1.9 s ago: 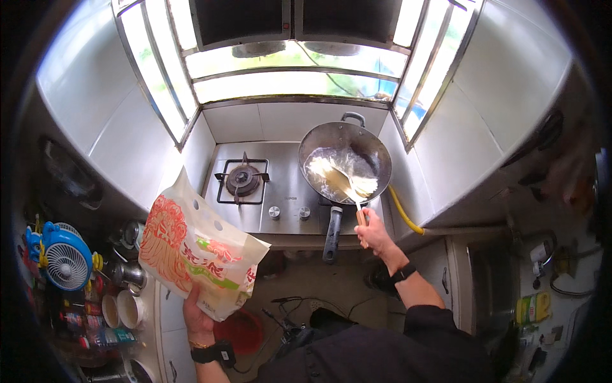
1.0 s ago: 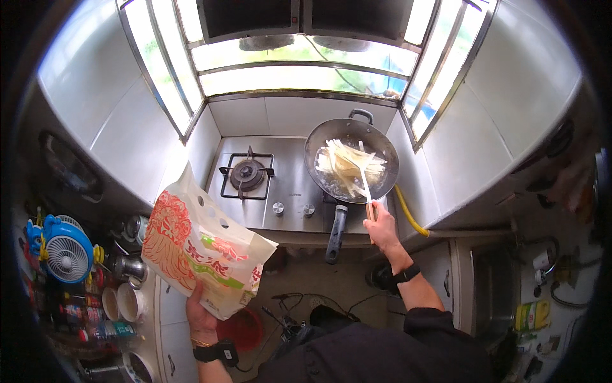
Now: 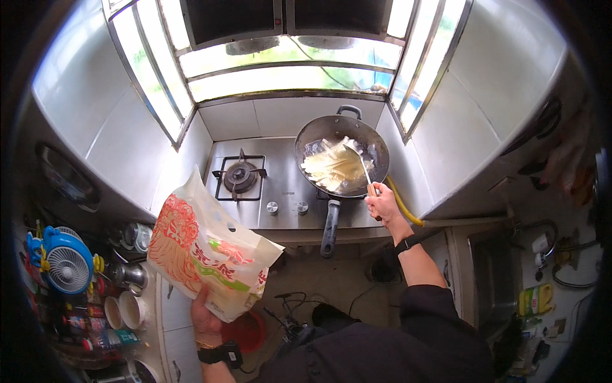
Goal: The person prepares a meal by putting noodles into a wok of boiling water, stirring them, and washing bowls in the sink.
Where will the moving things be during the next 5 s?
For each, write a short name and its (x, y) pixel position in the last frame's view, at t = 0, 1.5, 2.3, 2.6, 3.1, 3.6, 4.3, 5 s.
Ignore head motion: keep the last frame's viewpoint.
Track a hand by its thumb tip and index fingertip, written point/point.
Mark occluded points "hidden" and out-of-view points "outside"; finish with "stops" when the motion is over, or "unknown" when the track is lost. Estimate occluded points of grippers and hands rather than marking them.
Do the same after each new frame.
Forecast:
red and white printed noodle bag: (209, 251) hidden (209, 252) (202, 253) (205, 265) (197, 237) (227, 243) (231, 233)
metal spatula with wooden handle: (366, 172) (344, 183) (345, 191) (360, 183) (357, 186) (357, 194) stops
batch of wide flat noodles: (334, 167) (341, 161) (344, 164) (338, 168) (345, 161) stops
right hand: (368, 200)/(372, 184) (348, 211)/(352, 194) (352, 221)/(355, 200) (361, 214)/(364, 196) (360, 217)/(365, 199) (265, 319)/(231, 308) (246, 286)/(248, 271) (294, 269)/(290, 257)

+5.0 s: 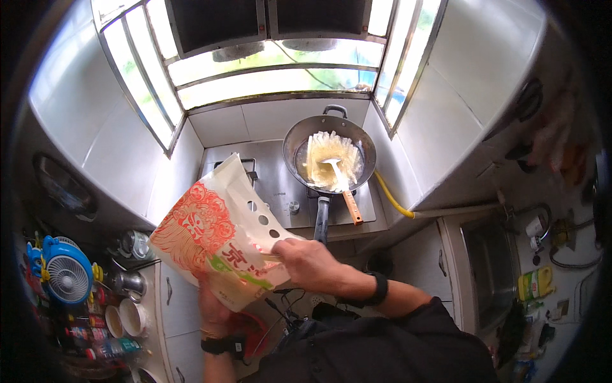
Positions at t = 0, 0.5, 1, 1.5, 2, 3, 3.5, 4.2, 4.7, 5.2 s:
red and white printed noodle bag: (222, 235) (182, 257) (178, 267) (177, 266) (180, 268) (183, 267) (188, 267) (184, 272) (156, 286) (167, 297)
metal spatula with wooden handle: (344, 189) (344, 189) (346, 183) (343, 176) (327, 189) (349, 168) (326, 188) (353, 156) (349, 178) (342, 179)
small bunch of dry noodle strips: (272, 257) (336, 165) (316, 165) (315, 166) hidden hidden hidden hidden hidden hidden
left hand: (197, 271)/(222, 256) (170, 294)/(182, 278) (167, 309)/(177, 293) (164, 307)/(174, 290) (166, 308)/(176, 292) (169, 308)/(181, 291) (172, 305)/(185, 289) (172, 311)/(184, 295) (169, 318)/(177, 301) (207, 328)/(188, 319)
right hand: (284, 265)/(279, 253) (352, 177)/(354, 178) (354, 210)/(358, 189) (351, 200)/(351, 194) (338, 215)/(340, 207) (356, 187)/(357, 183) (343, 215)/(343, 207) (360, 183)/(363, 177) (365, 206)/(366, 198) (362, 204)/(361, 197)

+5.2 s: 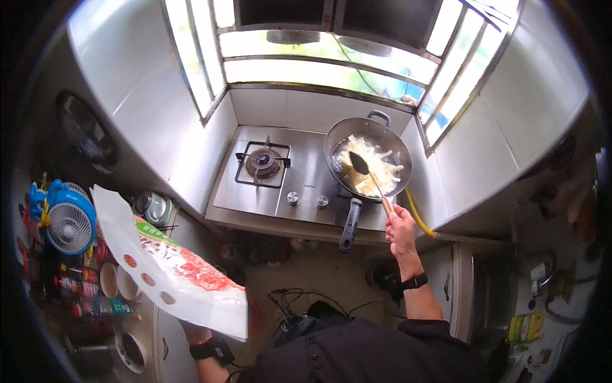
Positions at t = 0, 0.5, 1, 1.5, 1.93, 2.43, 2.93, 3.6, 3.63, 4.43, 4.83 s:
red and white printed noodle bag: (172, 268) (179, 264) (181, 251) (189, 203) (171, 204) (227, 207) (237, 217) (254, 209) (254, 208) (261, 208) (278, 201)
metal spatula with wooden handle: (377, 186) (378, 196) (366, 199) stops
left hand: (208, 307)/(190, 294) (203, 299)/(180, 281) (205, 294)/(196, 275) (209, 269)/(213, 250) (203, 262)/(200, 236) (228, 269)/(230, 249) (231, 275)/(233, 258) (242, 268)/(241, 252) (243, 268)/(242, 252) (257, 261)/(257, 248) (266, 252)/(265, 240)
right hand: (391, 215)/(391, 207) (397, 221)/(395, 215) (361, 236)/(358, 217) (267, 244)/(256, 237) (294, 306)/(270, 291) (260, 257)/(256, 248) (259, 271)/(242, 255) (271, 247)/(272, 237) (272, 247)/(272, 238) (275, 248)/(264, 237) (294, 248)/(287, 233)

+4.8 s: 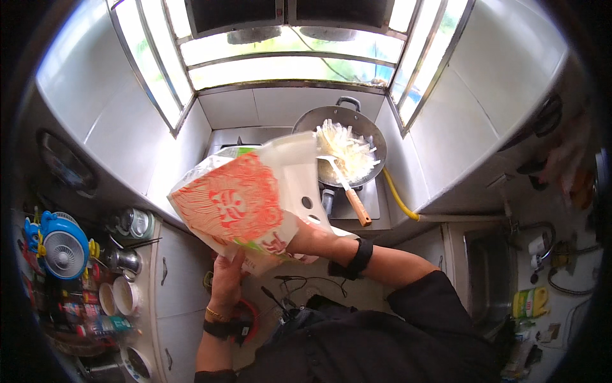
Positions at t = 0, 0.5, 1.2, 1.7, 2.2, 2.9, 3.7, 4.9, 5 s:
red and white printed noodle bag: (249, 201) (256, 206) (183, 209) (168, 243) (152, 250) (140, 269) (143, 279) (136, 311) (116, 318)
metal spatula with wooden handle: (345, 186) (345, 186) (345, 186) (345, 186) (365, 163) (334, 187) (352, 170) (341, 214) (341, 214)
batch of wide flat noodles: (345, 151) (345, 151) (345, 151) (345, 151) (343, 151) (343, 156) (339, 156) (332, 159) (332, 159)
bunch of dry noodle strips: hidden hidden (348, 154) (336, 157) (339, 157) hidden hidden hidden hidden
left hand: (242, 253)/(241, 241) (238, 241)/(234, 228) (196, 247)/(192, 238) (190, 279)/(186, 268) (173, 292)/(170, 278) (163, 307)/(161, 294) (171, 315)/(166, 302) (165, 350)/(162, 323) (159, 359)/(152, 334)
right hand: (268, 246)/(260, 232) (285, 242)/(271, 231) (369, 188)/(368, 186) (348, 172)/(351, 157) (366, 200)/(370, 180) (343, 231)/(347, 207) (356, 206)/(361, 187) (263, 302)/(230, 264) (222, 364)/(181, 334)

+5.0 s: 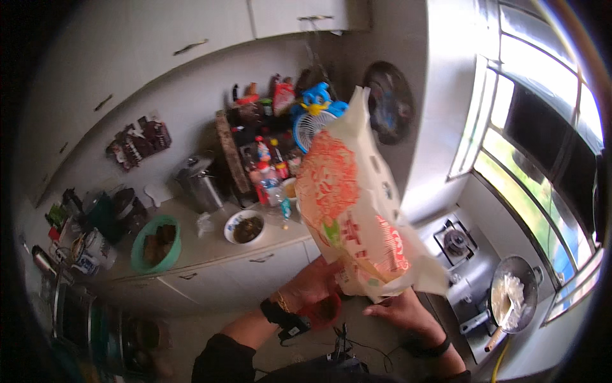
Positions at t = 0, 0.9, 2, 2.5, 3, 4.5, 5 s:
red and white printed noodle bag: (359, 211) (367, 86) (411, 106) (378, 54) outside outside hidden
light wood cabinet door with metal handle: (189, 29) (189, 29) hidden (104, 84) (97, 65) (81, 89) (187, 21)
left hand: (341, 257)/(354, 246) (175, 110)/(179, 105) unknown
right hand: (369, 311)/(380, 270) (396, 154)/(394, 149) (468, 169)/(470, 147) (433, 115)/(436, 100) outside outside (198, 49)/(186, 22)

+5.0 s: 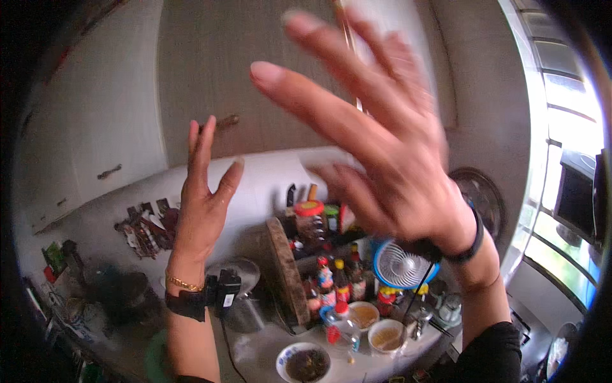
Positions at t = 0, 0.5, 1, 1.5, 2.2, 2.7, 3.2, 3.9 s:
light wood cabinet door with metal handle: (244, 77) (253, 106) (245, 139) hidden hidden hidden hidden hidden
left hand: (235, 168)/(206, 125) (211, 297)/(199, 262) (165, 361)/(160, 345) (203, 362)/(205, 348) outside outside outside (468, 371)/(467, 371)
right hand: (324, 150)/(301, 62) (349, 143)/(341, 110) (344, 140)/(334, 108) (432, 194)/(408, 163) unknown

